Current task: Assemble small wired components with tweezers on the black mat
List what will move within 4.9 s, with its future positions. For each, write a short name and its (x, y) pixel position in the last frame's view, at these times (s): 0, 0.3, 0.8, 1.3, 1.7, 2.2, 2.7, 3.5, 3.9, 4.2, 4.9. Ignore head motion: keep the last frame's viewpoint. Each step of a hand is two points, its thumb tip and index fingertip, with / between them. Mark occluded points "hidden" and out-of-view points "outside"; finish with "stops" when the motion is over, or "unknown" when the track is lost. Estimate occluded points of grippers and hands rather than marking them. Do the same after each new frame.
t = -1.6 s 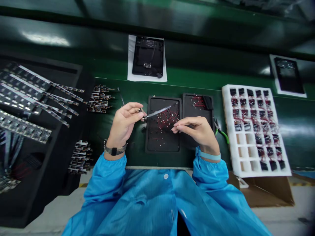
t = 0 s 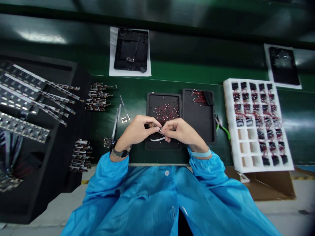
small circuit board with grey ribbon cable: (159, 129) (160, 129) (160, 130) (161, 130) (160, 130) (159, 129) (141, 123) (111, 139) (109, 141) stops
tiny component with red wire: (162, 129) (162, 129) (162, 130) (163, 130) (162, 130) (161, 129) (147, 105) hidden hidden hidden hidden
left hand: (159, 129)/(161, 129) (159, 128)/(161, 128) (160, 128)/(161, 129) (160, 129)/(161, 128) (161, 130)/(161, 129) (160, 130)/(160, 127) (143, 122)/(141, 106) (108, 138)/(105, 135) (109, 141)/(106, 136) (115, 139)/(114, 132) (126, 123)/(126, 124)
right hand: (161, 134)/(162, 135) (160, 133)/(163, 135) (161, 134)/(163, 135) (160, 132)/(163, 135) (160, 133)/(162, 135) (160, 133)/(160, 134) (148, 146)/(147, 131) (134, 142)/(131, 144) (127, 143)/(124, 140) (134, 144)/(134, 141) (150, 139)/(149, 131)

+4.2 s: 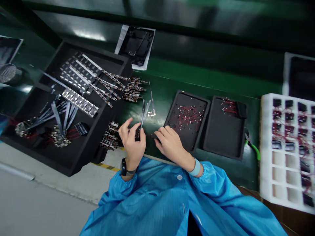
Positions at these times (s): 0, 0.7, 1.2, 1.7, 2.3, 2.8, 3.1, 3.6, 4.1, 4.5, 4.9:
small circuit board with grey ribbon cable: (152, 113) (154, 115) (176, 119) (181, 111) (182, 112) (189, 117) (187, 119) (187, 121) (190, 120) (190, 121) (188, 122)
small black speaker with red wires: (153, 135) (160, 137) hidden hidden hidden hidden hidden hidden hidden hidden hidden
small black speaker with red wires: hidden hidden (242, 114) (251, 113) (199, 119) (196, 118) (193, 119) (198, 124) hidden hidden hidden
left hand: (141, 129)/(142, 123) (152, 118)/(152, 118) (175, 121)/(171, 119) (180, 113)/(175, 110) (181, 114)/(178, 112) (186, 118)/(188, 119) (190, 121)/(190, 121) (190, 122)/(189, 125) (190, 120)/(187, 117) (191, 121)/(187, 118) (187, 122)/(186, 119)
right hand: (155, 139)/(155, 136) (175, 137)/(175, 129) (239, 118)/(245, 117) (251, 117)/(247, 116) (201, 118)/(197, 120) (197, 118)/(196, 118) (194, 120)/(194, 120) (191, 124)/(189, 125) (192, 123)/(192, 127) (191, 124)/(190, 128) (190, 124)/(187, 127)

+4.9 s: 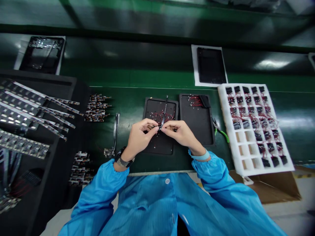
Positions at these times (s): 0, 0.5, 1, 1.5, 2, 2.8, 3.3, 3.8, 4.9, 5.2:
small circuit board with grey ribbon cable: (160, 128) (161, 127) (161, 128) (161, 130) (160, 133) (161, 134) (147, 127) (141, 124) (141, 122) (142, 121)
tiny component with red wire: hidden hidden hidden hidden hidden hidden hidden (152, 144) (158, 136) (157, 135)
left hand: (159, 128)/(158, 125) (158, 128)/(159, 127) (159, 129)/(158, 126) (162, 131)/(158, 128) (162, 133)/(158, 130) (162, 135)/(158, 132) (147, 126)/(145, 123) (141, 122)/(140, 117) (143, 122)/(139, 119) (143, 121)/(142, 120)
right hand: (161, 130)/(162, 133) (161, 130)/(163, 132) (161, 131)/(163, 133) (162, 133)/(163, 136) (161, 135)/(162, 136) (161, 139)/(163, 139) (162, 140)/(159, 140) (152, 143)/(152, 145) (158, 138)/(159, 137) (158, 137)/(157, 136)

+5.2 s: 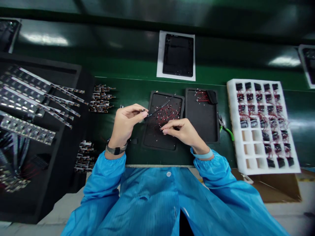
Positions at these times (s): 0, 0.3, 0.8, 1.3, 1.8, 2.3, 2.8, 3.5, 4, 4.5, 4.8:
small circuit board with grey ribbon cable: (147, 114) (148, 114) (160, 128) (161, 131) (162, 133) (161, 133) (160, 134) (159, 108) (149, 53) (132, 58) (121, 62)
tiny component with red wire: (161, 129) (161, 129) (163, 131) (164, 133) (165, 134) (165, 134) (164, 135) hidden hidden hidden hidden
left hand: (148, 114)/(147, 113) (149, 115)/(150, 110) (160, 129)/(164, 124) (162, 132)/(164, 132) (162, 132)/(164, 132) (163, 133)/(163, 133) (164, 135)/(163, 133) (162, 111)/(169, 102) (154, 49)/(152, 43) unknown
right hand: (162, 131)/(161, 130) (164, 130)/(159, 131) (164, 133)/(162, 135) (164, 136)/(164, 139) (166, 136)/(165, 139) (164, 137)/(165, 140) (164, 137)/(164, 138) (195, 108)/(192, 110) (195, 106)/(191, 108) (200, 103)/(197, 104) (215, 105)/(218, 99)

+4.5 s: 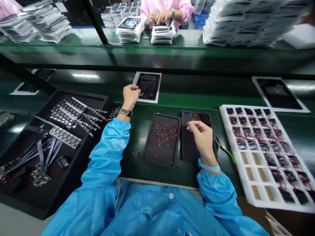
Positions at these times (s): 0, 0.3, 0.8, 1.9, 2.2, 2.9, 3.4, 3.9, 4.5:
small circuit board with grey ribbon cable: (141, 89) (133, 91) (133, 91) (133, 91) (133, 91) (133, 91) (133, 91) (133, 91) hidden
panel of circuit boards with ribbon cables: hidden hidden hidden (60, 109) (73, 106) outside (142, 139) (162, 130) (138, 141)
right hand: (190, 123)/(189, 123) (206, 125)/(208, 120) (204, 123)/(208, 120) unknown

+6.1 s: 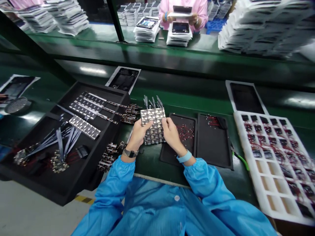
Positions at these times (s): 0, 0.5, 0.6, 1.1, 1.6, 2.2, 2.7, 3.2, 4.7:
panel of circuit boards with ribbon cables: (154, 126) (151, 126) (150, 126) (149, 124) (143, 124) (140, 124) (148, 128) (150, 129) (144, 125)
left hand: (155, 121)/(153, 118) (152, 120)/(149, 119) (152, 120)/(149, 118) (150, 118)/(149, 117) (144, 119)/(142, 118) (142, 118)/(140, 117) (144, 117)/(146, 120) (145, 116)/(149, 120) (141, 115)/(145, 119)
right hand: (163, 118)/(162, 125) (158, 120)/(160, 126) (158, 118)/(160, 126) (156, 116)/(154, 122) (153, 123)/(153, 128) (156, 130)/(158, 130) (163, 116)/(159, 122) (161, 105)/(161, 116) (150, 120)/(154, 130)

